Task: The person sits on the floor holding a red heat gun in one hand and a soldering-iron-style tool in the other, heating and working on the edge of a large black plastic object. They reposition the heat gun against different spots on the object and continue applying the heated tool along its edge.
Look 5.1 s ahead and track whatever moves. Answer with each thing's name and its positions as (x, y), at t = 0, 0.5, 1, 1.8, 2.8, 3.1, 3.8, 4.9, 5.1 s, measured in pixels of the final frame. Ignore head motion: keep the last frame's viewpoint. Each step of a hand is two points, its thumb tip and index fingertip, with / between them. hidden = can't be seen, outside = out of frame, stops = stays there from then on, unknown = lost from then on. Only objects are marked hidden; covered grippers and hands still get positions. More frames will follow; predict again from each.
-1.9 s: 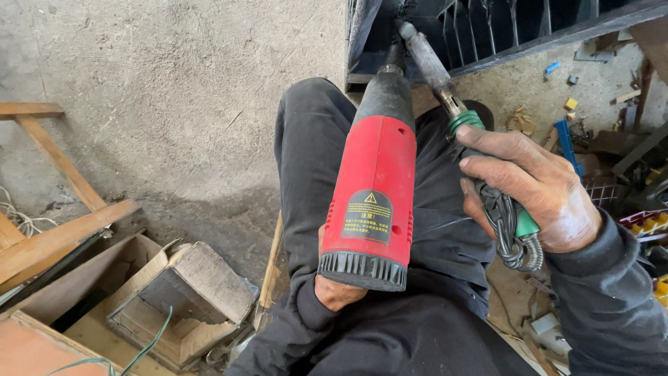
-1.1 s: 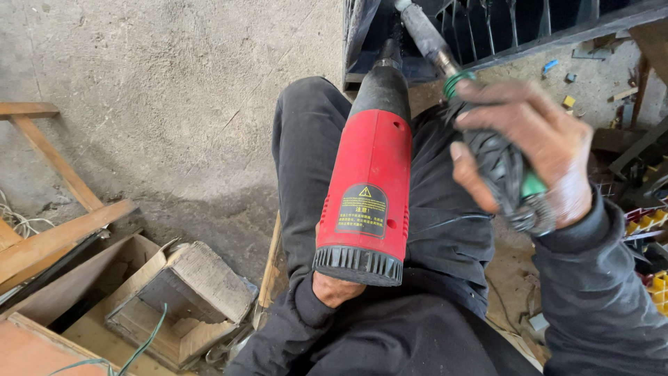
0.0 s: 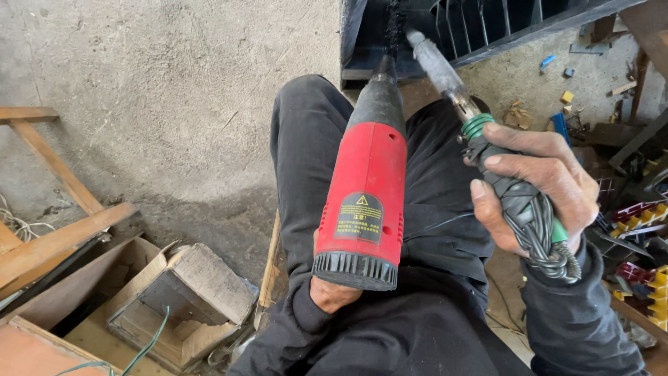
red heat gun: (365, 185) (364, 185) (362, 183) (369, 176) (348, 182) (340, 180) (341, 166) (342, 177) (344, 177)
green-handled soldering iron: (482, 134) (464, 148) (462, 143) (459, 94) (413, 152) (402, 150) (427, 174) (394, 157) (397, 160)
left hand: (371, 242)/(377, 226) (372, 247)/(371, 225) (374, 252)/(373, 228) (381, 243)/(379, 217) (357, 246)/(359, 226) (357, 252)/(349, 222) (360, 236)/(361, 214) (363, 246)/(358, 226) (361, 241)/(358, 220)
right hand: (472, 180)/(496, 159) (459, 195)/(472, 176) (462, 196)/(468, 178) (446, 153)/(454, 125) (401, 199)/(410, 187) (399, 198)/(398, 186) (413, 222)/(426, 212) (385, 214)/(379, 194) (390, 217)/(384, 195)

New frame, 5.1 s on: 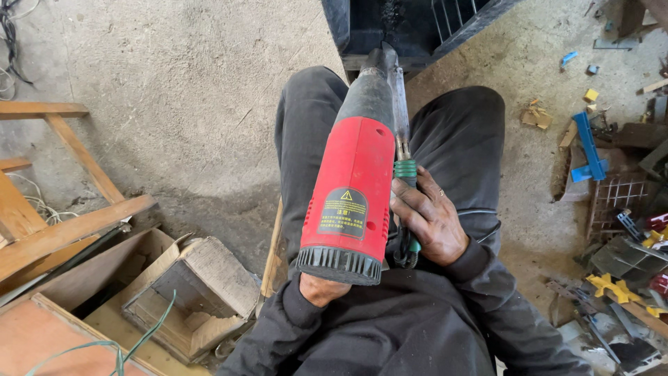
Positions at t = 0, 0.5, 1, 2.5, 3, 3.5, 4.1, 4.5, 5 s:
red heat gun: (353, 180) (298, 151) (314, 140) (352, 77) (358, 50) (363, 24) (354, 25) (358, 48) (373, 46)
green-handled soldering iron: (405, 163) (664, 266) outside hidden hidden hidden hidden hidden hidden
left hand: (368, 244)/(366, 222) (333, 214)/(337, 196) (350, 195)/(349, 175) (378, 152)/(388, 136) (390, 118)/(393, 111) (397, 97)/(402, 95) outside outside outside
right hand: (398, 221)/(391, 198) (552, 291)/(631, 322) outside unknown

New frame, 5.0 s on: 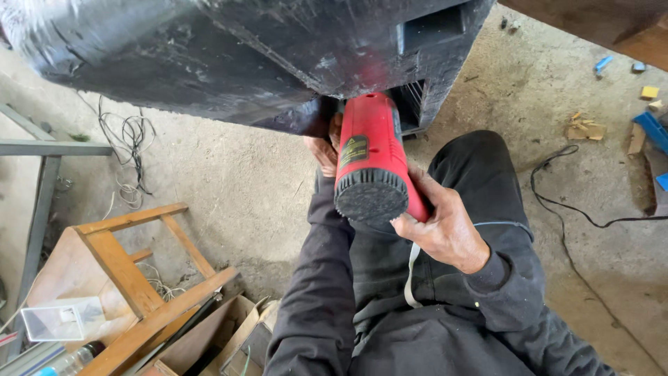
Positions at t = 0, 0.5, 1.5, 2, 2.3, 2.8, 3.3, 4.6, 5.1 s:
red heat gun: (372, 151) (354, 153) (351, 153) (354, 146) (350, 151) (350, 149) (356, 135) stops
left hand: (360, 112)/(344, 96) (370, 141)/(356, 127) (368, 147)/(356, 132) (373, 139)/(362, 122) (378, 124)/(367, 107) (379, 121)/(370, 105) (379, 105)/(370, 85) (396, 128)/(392, 111) (396, 133)/(394, 115)
right hand: (395, 219)/(395, 170) (380, 215)/(383, 162) (379, 210)/(383, 154) (377, 207)/(384, 154) (373, 212)/(382, 156) (375, 207)/(382, 152) (374, 201)/(383, 145) (371, 199)/(374, 151) (371, 198)/(378, 146)

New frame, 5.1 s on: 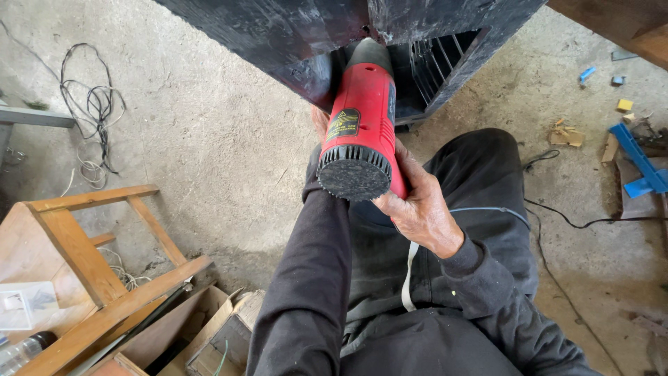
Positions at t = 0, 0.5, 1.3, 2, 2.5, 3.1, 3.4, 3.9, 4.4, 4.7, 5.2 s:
red heat gun: (361, 123) (361, 123) (362, 129) (362, 169) (374, 183) (383, 187) (372, 184) (393, 154) (386, 144) (382, 150) (376, 165)
left hand: (395, 125)/(393, 106) (391, 128)/(389, 111) (388, 129)/(388, 112) (365, 125)/(364, 108) unknown
right hand: (370, 192)/(379, 136) (371, 195)/(379, 137) (376, 203)/(383, 142) (383, 209)/(386, 151) (396, 209)/(397, 158) (404, 209)/(404, 170) (387, 217)/(397, 154) (392, 203)/(407, 160) (391, 206)/(407, 151) (379, 207)/(402, 157) (377, 208)/(407, 153)

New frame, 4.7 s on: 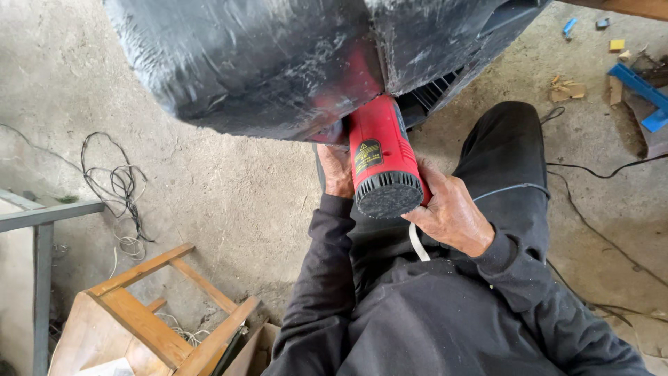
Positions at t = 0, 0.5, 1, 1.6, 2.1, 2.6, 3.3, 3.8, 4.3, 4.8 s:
red heat gun: (383, 157) (382, 172) (379, 186) (387, 204) (388, 202) (389, 203) (388, 205) (377, 176) (340, 171) (342, 178)
left hand: (340, 124)/(338, 106) (379, 190)/(360, 165) (354, 165)/(353, 154) (392, 164)/(390, 153) (390, 166)/(388, 154) (388, 154)/(383, 140) (378, 149)/(371, 136) (365, 172)/(350, 156) (348, 192)/(360, 172) (358, 186)/(361, 156)
right hand: (395, 210)/(404, 158) (394, 211)/(407, 153) (388, 212)/(402, 152) (392, 210)/(411, 192) (392, 213)/(415, 195) (391, 216)/(423, 202) (395, 213)/(425, 204) (391, 197)/(395, 162) (366, 192)/(376, 133) (362, 198)/(370, 152)

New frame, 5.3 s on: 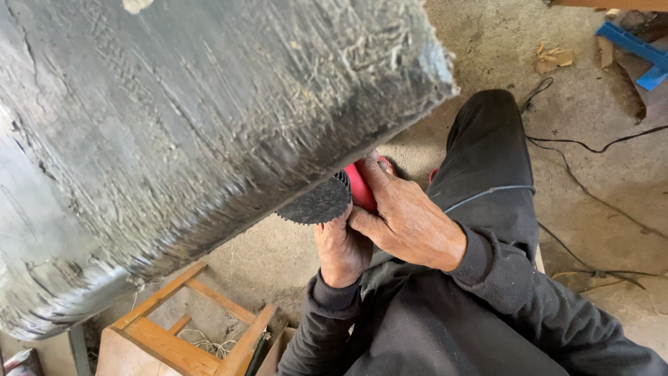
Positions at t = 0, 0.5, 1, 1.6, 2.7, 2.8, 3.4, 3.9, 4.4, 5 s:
red heat gun: (328, 196) (329, 198) (332, 200) (321, 204) (316, 210) (316, 214) (343, 229) (437, 180) (489, 133) (487, 130)
left hand: (342, 202)/(342, 181) (343, 202)/(347, 182) (343, 202)/(343, 179) (348, 220)/(348, 180) (343, 224)/(348, 177) (345, 226)/(354, 178) (367, 244)/(373, 213) (428, 194)/(428, 173) (469, 183)/(458, 151) (463, 179)/(456, 148)
right hand: (348, 210)/(353, 159) (349, 211)/(348, 167) (351, 213)/(349, 165) (349, 230)/(355, 163) (345, 242)/(349, 164) (348, 246)/(350, 169) (372, 254)/(368, 181) (443, 205)/(423, 192) (487, 188)/(483, 164) (492, 186)/(479, 172)

